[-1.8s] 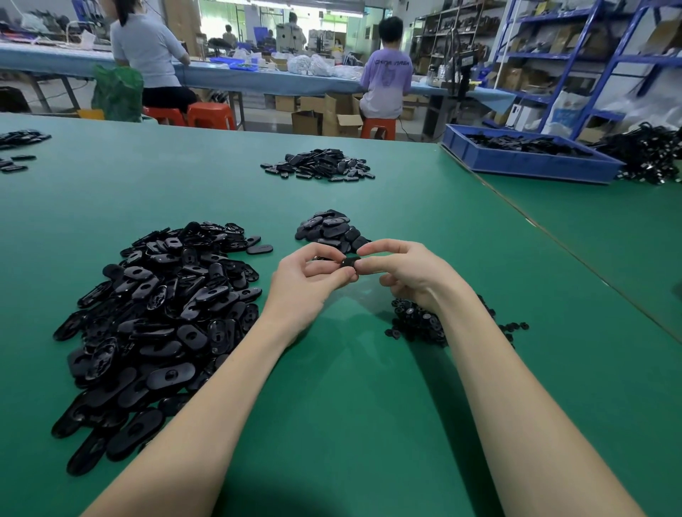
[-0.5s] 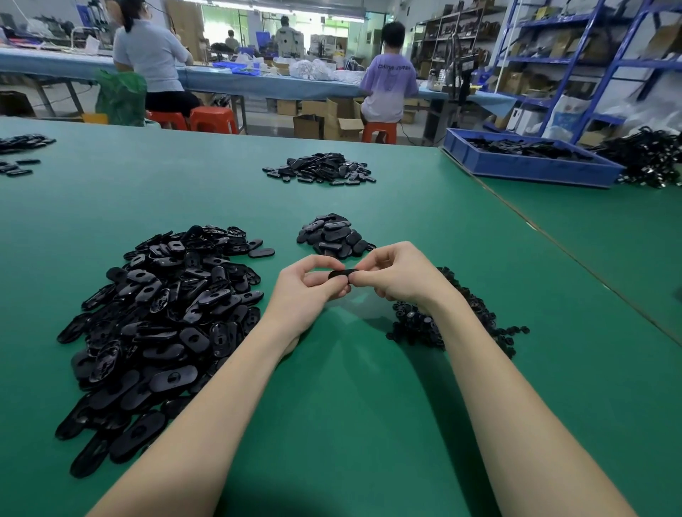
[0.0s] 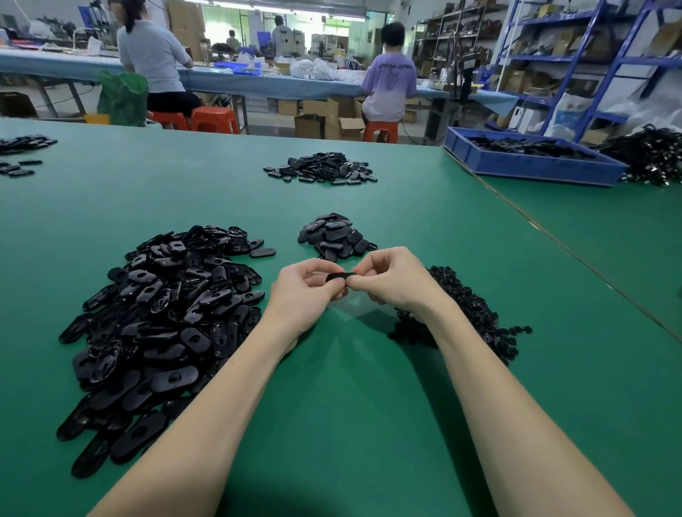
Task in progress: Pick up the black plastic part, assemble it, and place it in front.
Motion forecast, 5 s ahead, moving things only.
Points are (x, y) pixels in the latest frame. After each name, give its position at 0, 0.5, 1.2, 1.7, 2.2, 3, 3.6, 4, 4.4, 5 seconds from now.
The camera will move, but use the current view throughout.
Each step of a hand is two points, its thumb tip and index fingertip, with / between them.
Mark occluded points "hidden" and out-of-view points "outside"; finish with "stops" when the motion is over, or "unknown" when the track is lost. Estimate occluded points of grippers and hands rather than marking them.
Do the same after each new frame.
black oval plastic part: (340, 276) (331, 243) (329, 227) hidden hidden hidden hidden hidden hidden hidden
black oval plastic part: hidden hidden hidden hidden hidden hidden (332, 272) (361, 282) (360, 281) (341, 263)
left hand: (343, 284)/(344, 273) (334, 246)/(335, 237) (340, 222)/(341, 223) (361, 288)/(353, 284) (273, 286)/(272, 272) (246, 283)/(260, 279) (334, 259)/(334, 256) (349, 284)/(356, 276) (347, 282)/(350, 275) (330, 268)/(336, 256)
right hand: (347, 283)/(356, 283) (363, 265)/(361, 264) (360, 276)/(357, 278) (343, 263)/(339, 265) (292, 238)/(297, 253) (308, 262)/(310, 279) (349, 266)/(349, 278) (394, 294)/(393, 292) (395, 308)/(401, 295) (356, 271)/(355, 270)

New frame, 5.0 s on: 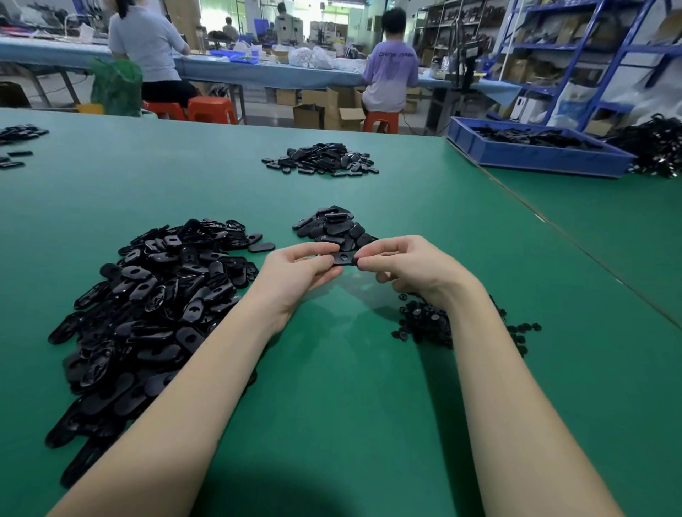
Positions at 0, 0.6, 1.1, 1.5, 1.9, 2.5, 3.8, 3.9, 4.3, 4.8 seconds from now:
black oval plastic part: (343, 258) (337, 258) (341, 258) (337, 260) (339, 259) (338, 264) (327, 268) (327, 269) (326, 259) (331, 232)
left hand: (332, 264)/(338, 250) (329, 270)/(336, 252) (328, 272)/(335, 255) (331, 272)/(336, 254) (334, 272)/(339, 253) (336, 272)/(342, 256) (331, 276)/(328, 267) (331, 276)/(328, 268) (330, 267)/(326, 257) (331, 241)/(324, 231)
right hand: (358, 267)/(357, 265) (351, 266)/(351, 259) (357, 258)/(355, 257) (351, 261)/(347, 259) (350, 261)/(351, 260) (344, 264)/(345, 262) (334, 272)/(342, 272) (335, 272)/(341, 271) (337, 265)/(343, 261) (356, 240)/(357, 252)

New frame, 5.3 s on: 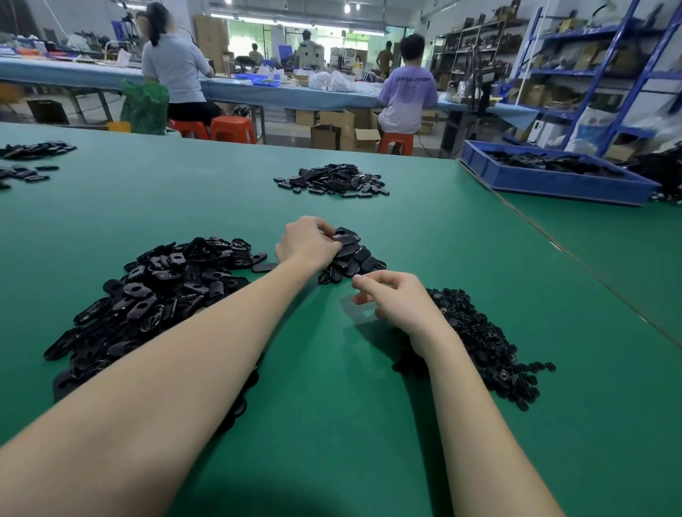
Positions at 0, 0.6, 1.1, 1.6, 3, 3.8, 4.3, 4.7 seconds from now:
left hand: (339, 239)/(336, 233) (352, 304)/(353, 304) (265, 313)/(258, 278) (271, 278)/(288, 269) (340, 302)/(335, 287) (346, 300)/(340, 283) stops
right hand: (354, 274)/(351, 286) (359, 277)/(356, 282) (345, 289)/(344, 296) (342, 294)/(342, 301) (369, 298)/(370, 293) (360, 292)/(362, 288) (358, 294)/(358, 290) (351, 291)/(358, 285)

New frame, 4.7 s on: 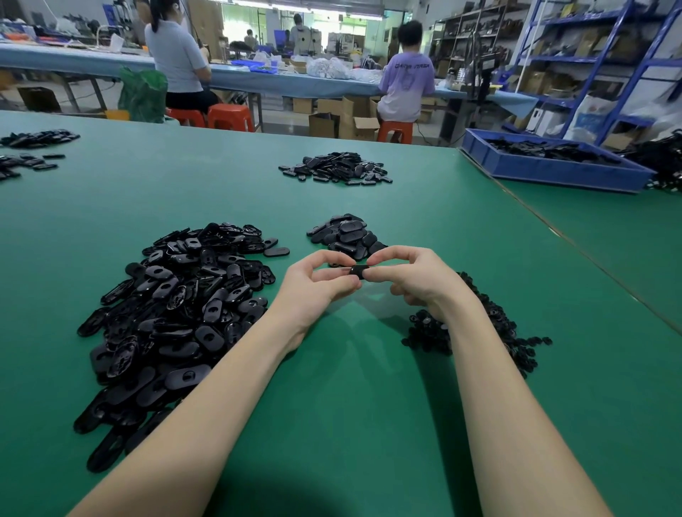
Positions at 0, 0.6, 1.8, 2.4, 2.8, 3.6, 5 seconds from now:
black oval plastic part: (358, 272) (349, 275) (347, 276) (348, 275) (349, 258) (360, 233) hidden
left hand: (360, 284)/(355, 265) (347, 287)/(348, 275) (348, 285)/(346, 277) (348, 283)/(345, 274) (346, 267)/(344, 259) (360, 237)/(355, 230) (281, 264)/(270, 258)
right hand: (361, 272)/(368, 267) (354, 283)/(362, 279) (353, 282)/(365, 278) (352, 283)/(367, 278) (361, 254)/(366, 260) (364, 270)/(363, 278) (349, 281)/(359, 286)

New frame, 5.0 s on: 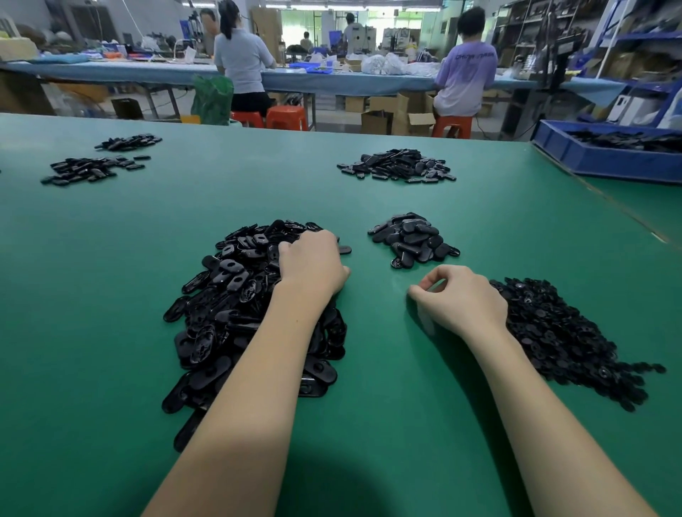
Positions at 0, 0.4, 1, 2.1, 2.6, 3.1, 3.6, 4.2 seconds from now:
black oval plastic part: hidden hidden (445, 281) (440, 268) (444, 268) (446, 268) (441, 273) (432, 271)
left hand: (344, 263)/(333, 257) (383, 235)/(375, 241) (432, 272)/(437, 277) (427, 265)/(436, 260) (431, 266)/(441, 260) (439, 264)/(445, 260) (434, 265)/(444, 264) (429, 277)/(432, 268)
right hand: (415, 284)/(425, 290) (416, 281)/(424, 289) (483, 287)/(478, 289) (457, 263)/(455, 262) (461, 265)/(456, 264) (450, 267)/(452, 268) (444, 272)/(451, 268) (438, 276)/(446, 275)

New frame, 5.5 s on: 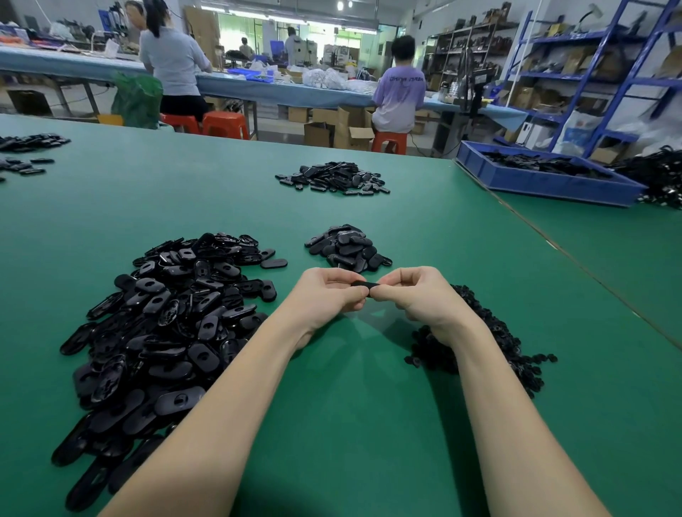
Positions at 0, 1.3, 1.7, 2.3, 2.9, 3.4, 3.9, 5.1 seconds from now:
black oval plastic part: (364, 285) (346, 231) hidden hidden hidden hidden hidden hidden
black oval plastic part: hidden hidden hidden hidden (315, 264) (377, 293) (376, 298) (371, 276)
left hand: (364, 294)/(363, 287) (355, 224)/(342, 220) (340, 263)/(340, 259) (263, 286)/(269, 271) (321, 276)/(327, 255) (391, 308)/(387, 287) (381, 313)/(383, 281) (365, 272)/(375, 262)
right hand: (369, 292)/(378, 292) (367, 291)/(368, 298) (364, 299)/(365, 303) (363, 299)/(363, 303) (362, 302)/(364, 305) (409, 289)/(405, 294) (407, 338)/(414, 330) (384, 277)/(387, 276)

